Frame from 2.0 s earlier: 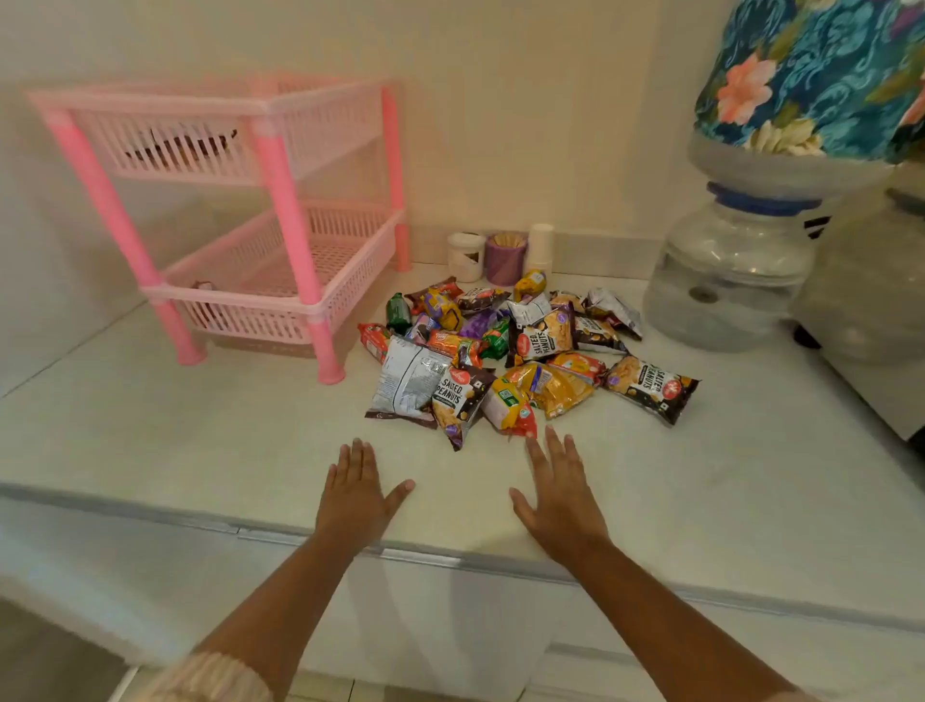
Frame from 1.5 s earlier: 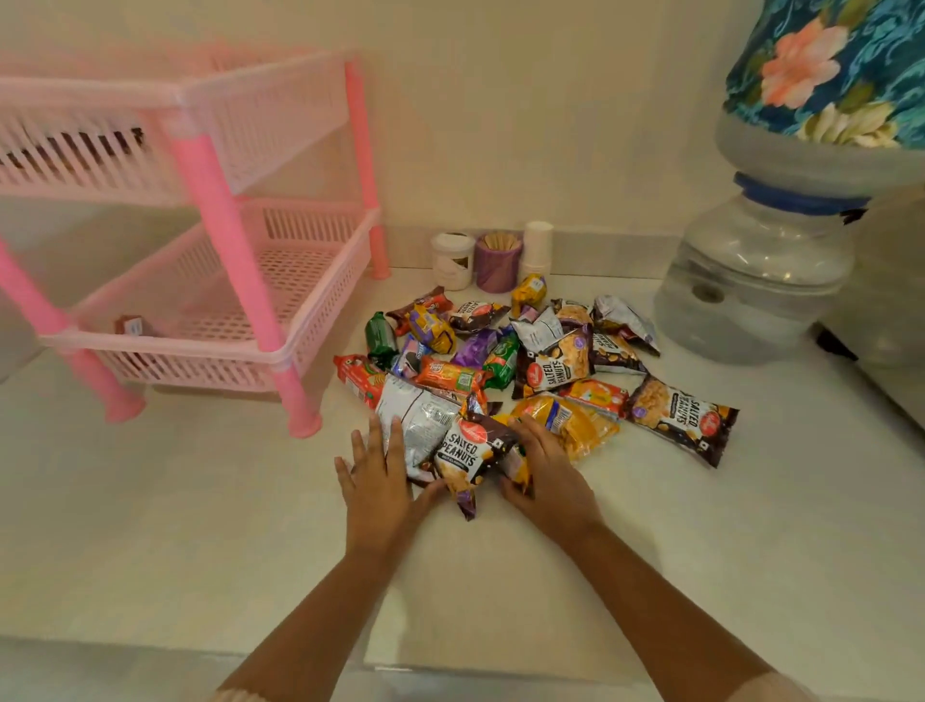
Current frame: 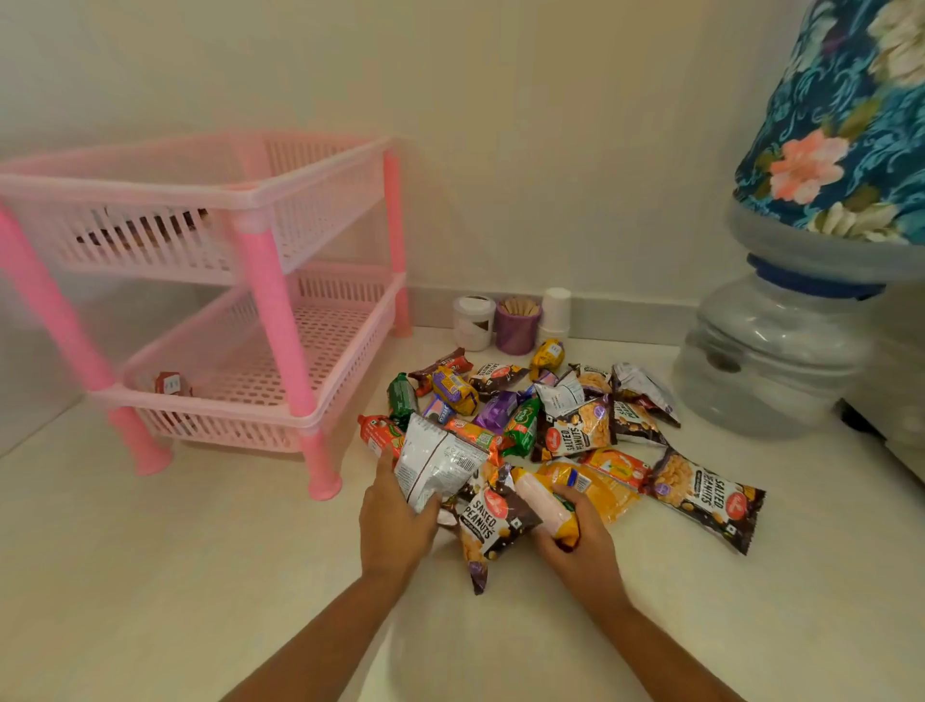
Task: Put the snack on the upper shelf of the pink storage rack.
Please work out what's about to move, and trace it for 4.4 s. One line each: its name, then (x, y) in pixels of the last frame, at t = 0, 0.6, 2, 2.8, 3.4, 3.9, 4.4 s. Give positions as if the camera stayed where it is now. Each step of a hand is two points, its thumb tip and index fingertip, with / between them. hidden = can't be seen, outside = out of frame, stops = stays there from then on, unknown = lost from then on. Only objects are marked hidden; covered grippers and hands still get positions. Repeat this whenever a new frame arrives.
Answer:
silver-backed snack packet: (437, 463) (452, 339) (172, 130) hidden hidden hidden hidden
yellow, red and white biscuit pack: (543, 505) (541, 379) (268, 102) hidden hidden hidden hidden
salted peanuts packet: (488, 524) (488, 524) (488, 524) (488, 524) (488, 524) (488, 524) (503, 553)
salted peanuts packet: hidden (464, 471) (464, 471) (464, 471) (464, 471) (464, 471) (489, 481)
left hand: (438, 495)/(389, 444) (461, 373)/(417, 331) (168, 153)/(99, 116) (185, 149)/(162, 159) (264, 212)/(241, 146) (429, 432)/(438, 394) (492, 493)/(489, 444)
right hand: (534, 526)/(550, 488) (529, 398)/(551, 360) (245, 108)/(288, 91) (205, 179)/(226, 168) (294, 180)/(303, 157) (446, 485)/(444, 461) (498, 605)/(486, 545)

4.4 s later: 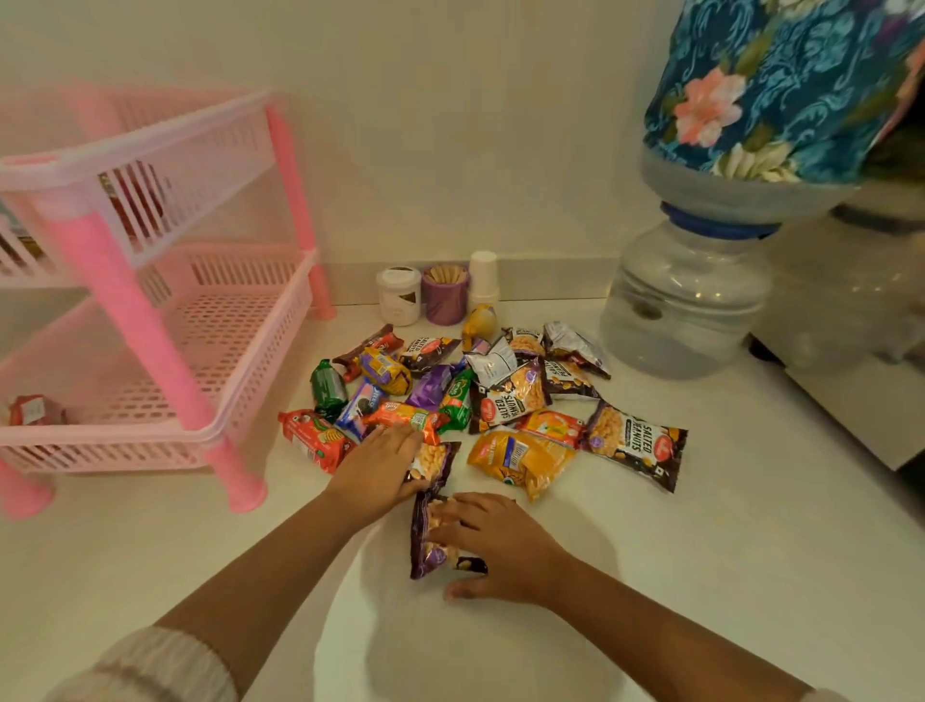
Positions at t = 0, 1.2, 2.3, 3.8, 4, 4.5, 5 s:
salted peanuts packet: (445, 536) (495, 422) outside (132, 143) stops
salted peanuts packet: (426, 463) (418, 376) outside outside stops
left hand: (431, 474)/(424, 424) (407, 408)/(397, 358) outside (43, 171)/(14, 135) (60, 88)/(21, 43) (355, 72)/(330, 19) (535, 347)/(541, 272)
right hand: (444, 589)/(428, 530) (487, 447)/(480, 419) outside (93, 54)/(113, 90) (159, 61)/(167, 69) (364, 91)/(365, 90) (600, 264)/(587, 261)

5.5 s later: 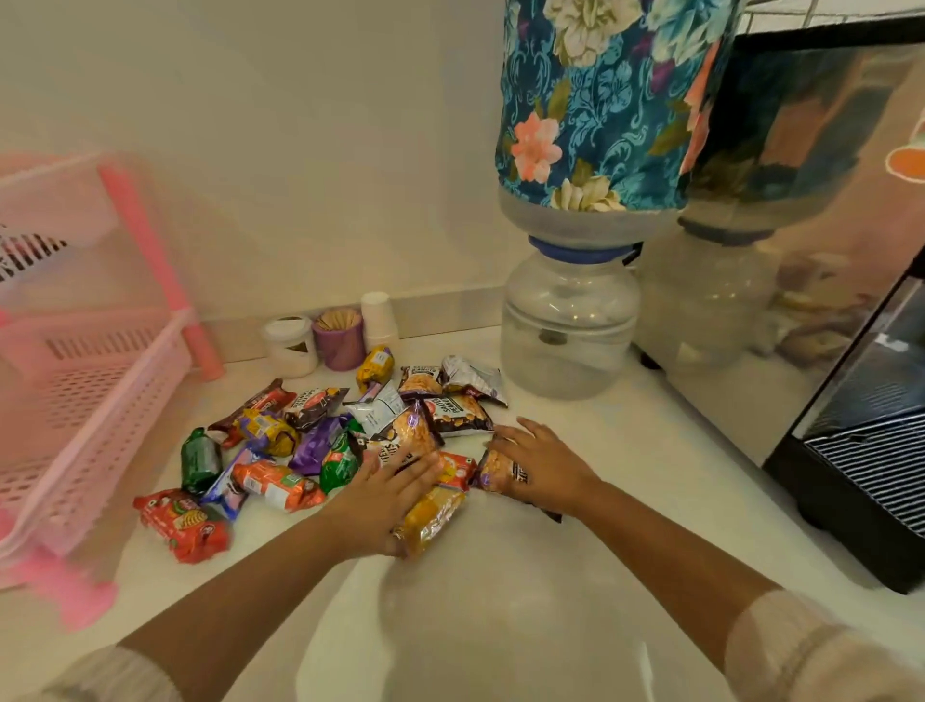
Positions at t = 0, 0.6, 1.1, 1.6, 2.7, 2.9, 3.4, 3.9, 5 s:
golden yellow snack packet: (428, 517) (429, 526) (405, 525) (405, 531) (180, 141) outside outside outside outside
salted peanuts packet: (513, 475) (519, 469) (521, 467) (521, 463) (221, 221) (42, 127) outside outside outside
left hand: (418, 551)/(439, 459) (443, 594)/(454, 526) (466, 573)/(455, 515) (458, 564)/(451, 518) (188, 164)/(179, 107) outside outside outside outside
right hand: (491, 480)/(484, 441) (503, 496)/(492, 461) (511, 498)/(502, 465) (513, 501)/(503, 467) (254, 222)/(230, 200) (94, 134)/(65, 103) outside outside outside

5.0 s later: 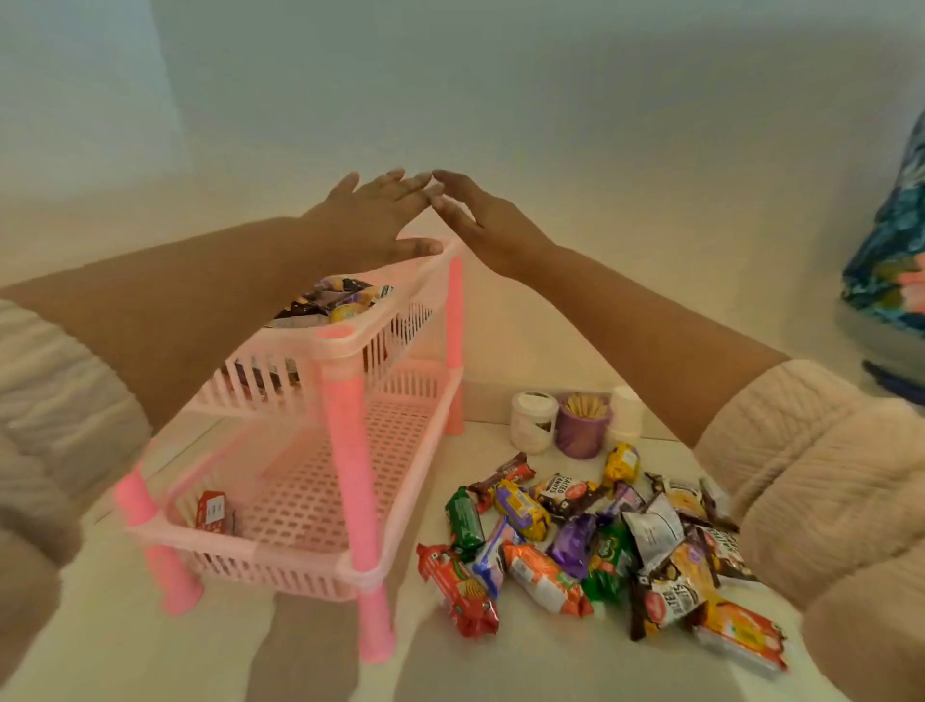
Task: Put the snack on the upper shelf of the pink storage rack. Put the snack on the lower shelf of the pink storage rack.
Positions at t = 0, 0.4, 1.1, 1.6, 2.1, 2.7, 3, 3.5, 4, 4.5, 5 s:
salted peanuts packet: (673, 588) (673, 588) (678, 588) (676, 604) (674, 610) (654, 479) (597, 362) (300, 169) (215, 252) (260, 276) (260, 276)
yellow and red biscuit pack: (740, 634) (740, 634) (739, 630) (747, 642) (755, 641) (731, 519) (651, 395) (448, 240) (345, 265) (337, 292) (337, 292)
left hand: (448, 246)/(445, 181) (593, 348)/(589, 282) (695, 610)/(656, 545) (691, 614)/(639, 563) (686, 618)/(637, 570) (657, 500)/(620, 445) (587, 366)/(557, 326) (297, 175)/(247, 136) (220, 256)/(177, 240) (251, 228)/(220, 250) (301, 187)/(274, 187)
right hand: (444, 202)/(448, 175) (641, 279)/(637, 247) (745, 644)/(736, 593) (750, 678)/(751, 608) (761, 673)/(760, 616) (733, 547)/(735, 506) (645, 404)/(648, 380) (446, 253)/(456, 229) (340, 275)/(353, 253) (334, 231)/(353, 257) (392, 204)/(378, 238)

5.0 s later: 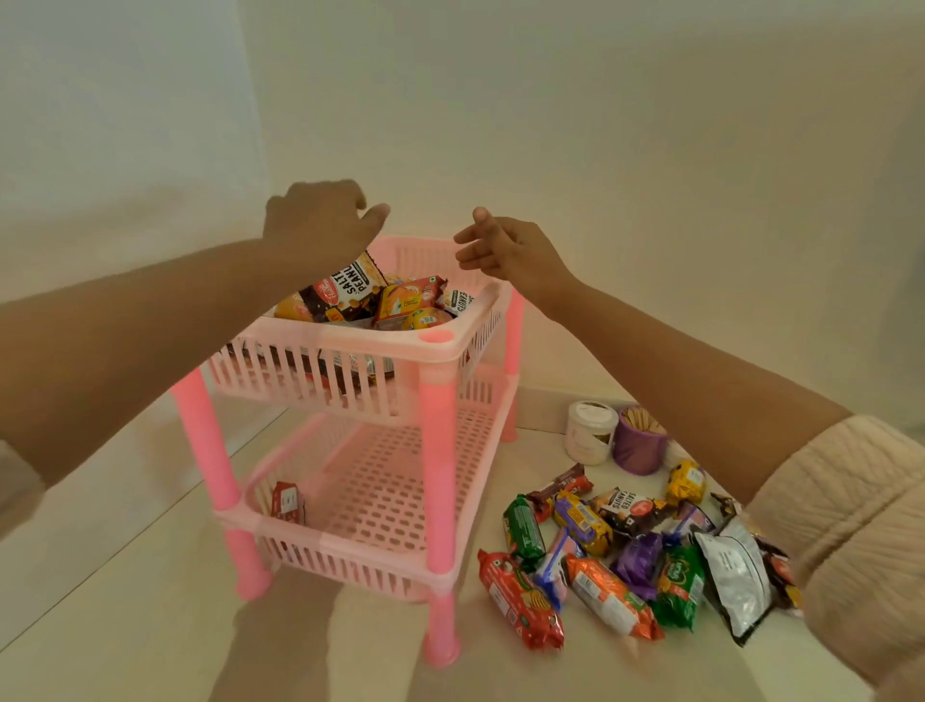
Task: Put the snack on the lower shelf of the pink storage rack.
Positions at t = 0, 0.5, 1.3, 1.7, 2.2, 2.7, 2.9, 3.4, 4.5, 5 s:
brown and red biscuit pack: (559, 489) (559, 489) (559, 489) (559, 489) (572, 484) (609, 494) (625, 469) (646, 496) (338, 538) (361, 502)
yellow and purple biscuit pack: (687, 482) (687, 482) (687, 482) (687, 482) (681, 485) (676, 498) (686, 488) (668, 493) (451, 464) (406, 459)
left hand: (394, 193)/(364, 192) (693, 193)/(647, 183) (624, 453)/(581, 433) (604, 477)/(564, 458) (591, 491)/(560, 483) (615, 498)/(594, 487) (630, 472)/(608, 454) (647, 504)/(625, 481) (339, 475)/(309, 485) (365, 449)/(350, 477)
right hand: (479, 210)/(460, 243) (695, 210)/(649, 252) (794, 492)/(792, 485) (761, 488)/(782, 482) (665, 473)/(685, 466) (671, 508)/(684, 484) (678, 496)/(697, 463) (661, 512)/(674, 463) (437, 475)/(461, 426) (418, 484)/(426, 441)

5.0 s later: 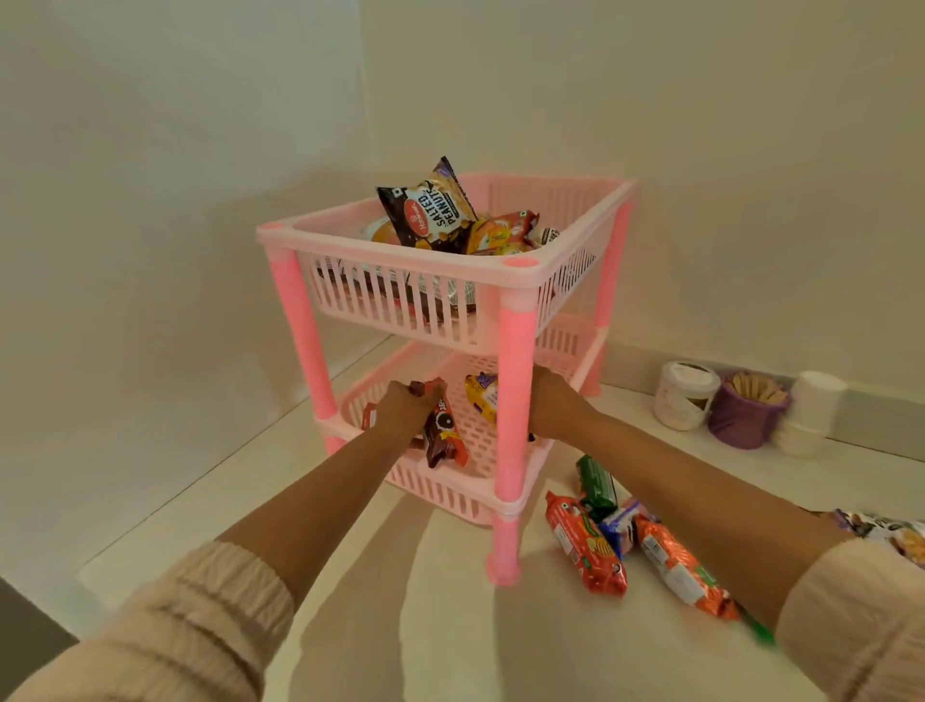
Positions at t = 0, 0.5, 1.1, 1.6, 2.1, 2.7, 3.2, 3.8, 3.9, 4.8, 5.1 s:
brown and red biscuit pack: (439, 427) (447, 447) (455, 442) (455, 442) (455, 442) (455, 442) (455, 442) (455, 442) (455, 442) (455, 442) hidden
yellow and purple biscuit pack: (484, 395) (487, 425) (494, 434) stops
red biscuit pack: (585, 543) (585, 543) (585, 543) (585, 543) (585, 543) (587, 542) (596, 565) (578, 678) (559, 689) (408, 504) (422, 425)
orange biscuit pack: (682, 569) (682, 569) (682, 569) (682, 569) (682, 569) (669, 560) (670, 563) (686, 580) (672, 574) (589, 436) (550, 400)
left hand: (446, 381)/(431, 405) (463, 422)/(446, 435) (461, 388)/(448, 373) (453, 495)/(450, 452) (608, 637)/(585, 568) (633, 591)/(607, 523) (642, 635)/(613, 566) outside/(593, 669) outside/(581, 686) (449, 557)/(419, 496) (448, 464)/(426, 413)
right hand: (493, 418)/(505, 380) (514, 414)/(507, 404) (501, 420)/(505, 402) (590, 498)/(593, 460) (656, 585)/(658, 529) (686, 619)/(677, 567) (684, 613)/(681, 565) (678, 626)/(690, 577) (664, 619)/(678, 570) (594, 457)/(610, 432) (532, 415)/(537, 390)

